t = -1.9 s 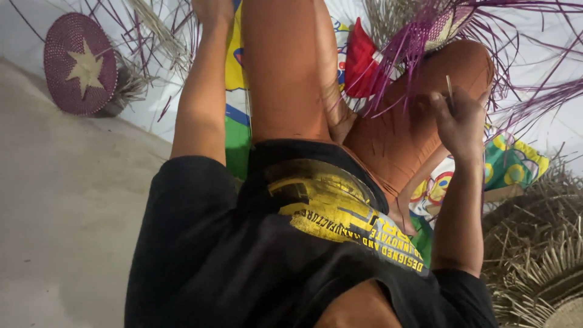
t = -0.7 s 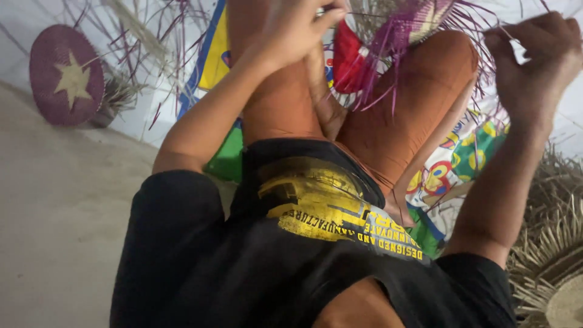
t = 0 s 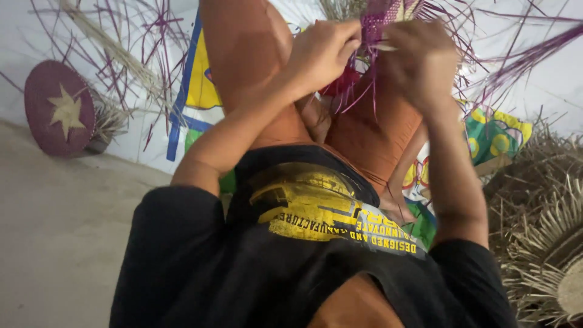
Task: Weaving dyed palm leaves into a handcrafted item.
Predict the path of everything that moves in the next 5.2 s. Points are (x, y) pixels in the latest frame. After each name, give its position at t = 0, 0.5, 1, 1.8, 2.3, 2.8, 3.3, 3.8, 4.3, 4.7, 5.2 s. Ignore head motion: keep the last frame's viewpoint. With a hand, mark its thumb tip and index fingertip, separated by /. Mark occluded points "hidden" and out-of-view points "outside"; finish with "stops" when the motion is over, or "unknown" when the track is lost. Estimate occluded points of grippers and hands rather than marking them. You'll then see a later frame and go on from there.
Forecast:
thin pale weaving needle: (385, 47) (412, 35) (431, 32) (463, 26) (428, 45) (393, 64) (406, 56) (449, 42) (531, 14) (545, 41) (445, 39)
purple palm leaf strip: (368, 44) (379, 47) (397, 62) (355, 76) (358, 69) (357, 70) (363, 57) hidden hidden hidden hidden
left hand: (350, 42)/(350, 46) (349, 60)/(347, 60) (306, 82)/(307, 83) (331, 88)/(329, 92) (333, 83)/(334, 84) (329, 79)/(327, 81) (329, 76)/(327, 82) (261, 42)/(252, 40) (415, 54)/outside (427, 84)/(430, 48) (368, 27)/(366, 31)
right hand: (399, 53)/(390, 27) (416, 37)/(417, 32) (571, 37)/(569, 42) (466, 32)/(464, 23) (483, 63)/(477, 39) (398, 62)/(396, 59) (414, 57)/(412, 54) (552, 17)/(576, 14) (469, 12)/(476, 9) (519, 32)/(517, 24) (543, 72)/(548, 47)

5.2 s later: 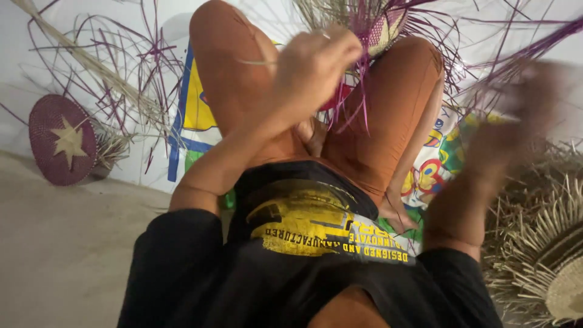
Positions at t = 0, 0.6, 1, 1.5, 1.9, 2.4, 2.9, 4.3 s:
partly woven purple and cream palm hat: (383, 27) (378, 26) (371, 25) (384, 25) (384, 25) (374, 25) (369, 26) (363, 29)
thin pale weaving needle: (431, 55) (378, 51) (377, 48) (375, 30) (377, 30) (357, 31) (355, 31) hidden
cream palm leaf strip: (260, 63) (249, 17) hidden hidden hidden hidden hidden hidden
left hand: (355, 48)/(353, 52) (309, 20)/(313, 3) (347, 32)/(350, 28) (362, 33)/(364, 29) (352, 38)/(353, 37) (352, 37)/(352, 31) (350, 38)/(351, 31) (346, 34)/(349, 27)
right hand: (526, 86)/(530, 62) (384, 48)/(384, 43) (381, 36)/(382, 36) (388, 33)/(393, 30) (501, 21)/(513, 21) (365, 38)/(366, 31) (365, 35)/(364, 28) (354, 28)/(354, 22)

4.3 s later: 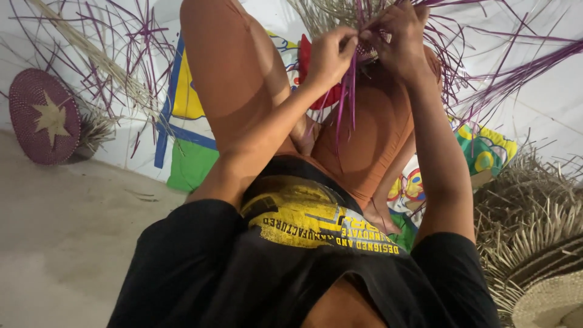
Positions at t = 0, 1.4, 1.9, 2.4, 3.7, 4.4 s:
partly woven purple and cream palm hat: (372, 38) (376, 39) (377, 40) (377, 40) (385, 34) (381, 34)
left hand: (354, 42)/(358, 34) (360, 40)/(361, 35) (362, 38)/(365, 31) (364, 39)/(369, 34) (364, 43)/(359, 49) (363, 44)/(355, 51)
right hand: (362, 37)/(364, 31) (365, 48)/(361, 46) (372, 36)/(375, 27) (370, 33)/(385, 32) (376, 49)/(370, 47) (380, 44)/(374, 45)

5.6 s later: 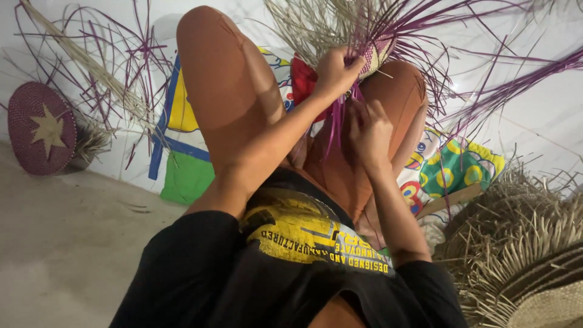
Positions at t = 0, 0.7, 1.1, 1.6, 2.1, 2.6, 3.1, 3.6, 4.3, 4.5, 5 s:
partly woven purple and cream palm hat: (370, 55) (367, 53) (367, 57) (367, 60) (363, 58) (358, 61) (357, 61) (358, 60) (356, 59) (355, 60) (360, 59)
cream palm leaf strip: hidden hidden hidden (294, 150) (284, 135) (280, 139) (277, 143) (308, 132) hidden hidden hidden
left hand: (361, 60)/(357, 69) (355, 62)/(350, 65) (359, 65)/(353, 61) (361, 62)/(352, 66) (353, 62)/(334, 64) (337, 62)/(332, 61) (336, 55)/(336, 56) (337, 58)/(337, 63) (340, 58)/(338, 62) (333, 53)/(333, 47) (342, 62)/(343, 57)
right hand: (353, 111)/(351, 103) (363, 59)/(361, 55) (367, 66)/(368, 59) (302, 94)/(303, 87) (301, 94)/(298, 93) (363, 57)/(366, 58) (369, 53)/(373, 54) (347, 56)/(349, 56) (348, 50)/(346, 50) (348, 48)/(352, 48) (348, 60)/(355, 50)

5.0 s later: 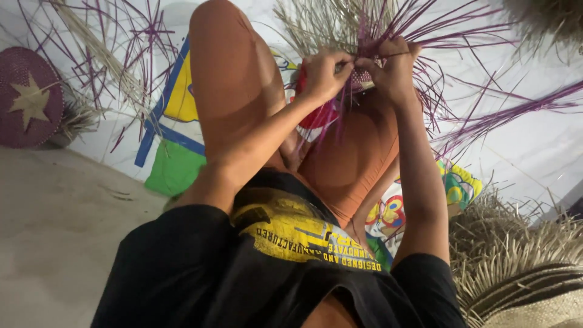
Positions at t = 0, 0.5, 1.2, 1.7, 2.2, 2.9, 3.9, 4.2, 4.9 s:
left hand: (349, 67)/(352, 62) (352, 64)/(354, 66) (359, 66)/(357, 68) (357, 62)/(359, 48) (357, 61)/(352, 44) (359, 67)/(355, 71) (363, 64)/(357, 67) (357, 60)/(350, 63) (359, 65)/(359, 57)
right hand: (356, 66)/(364, 56) (366, 62)/(361, 62) (364, 54)/(371, 55) (366, 75)/(369, 63) (359, 77)/(363, 61) (364, 67)/(365, 65) (364, 52)/(366, 52) (365, 62)/(367, 57) (363, 55)/(373, 53)

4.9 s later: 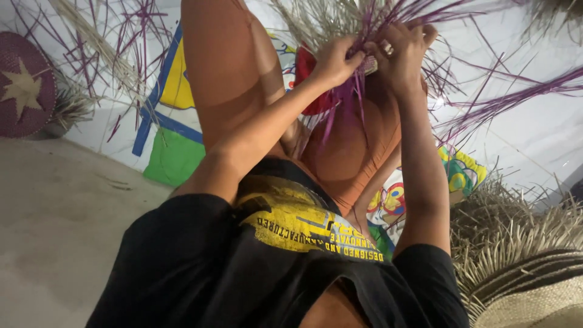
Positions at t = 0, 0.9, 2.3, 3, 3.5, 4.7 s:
right hand: (365, 45)/(376, 43) (383, 56)/(380, 56) (371, 41)/(378, 45) (366, 49)/(370, 44) (382, 62)/(377, 64) (377, 67)/(377, 72)

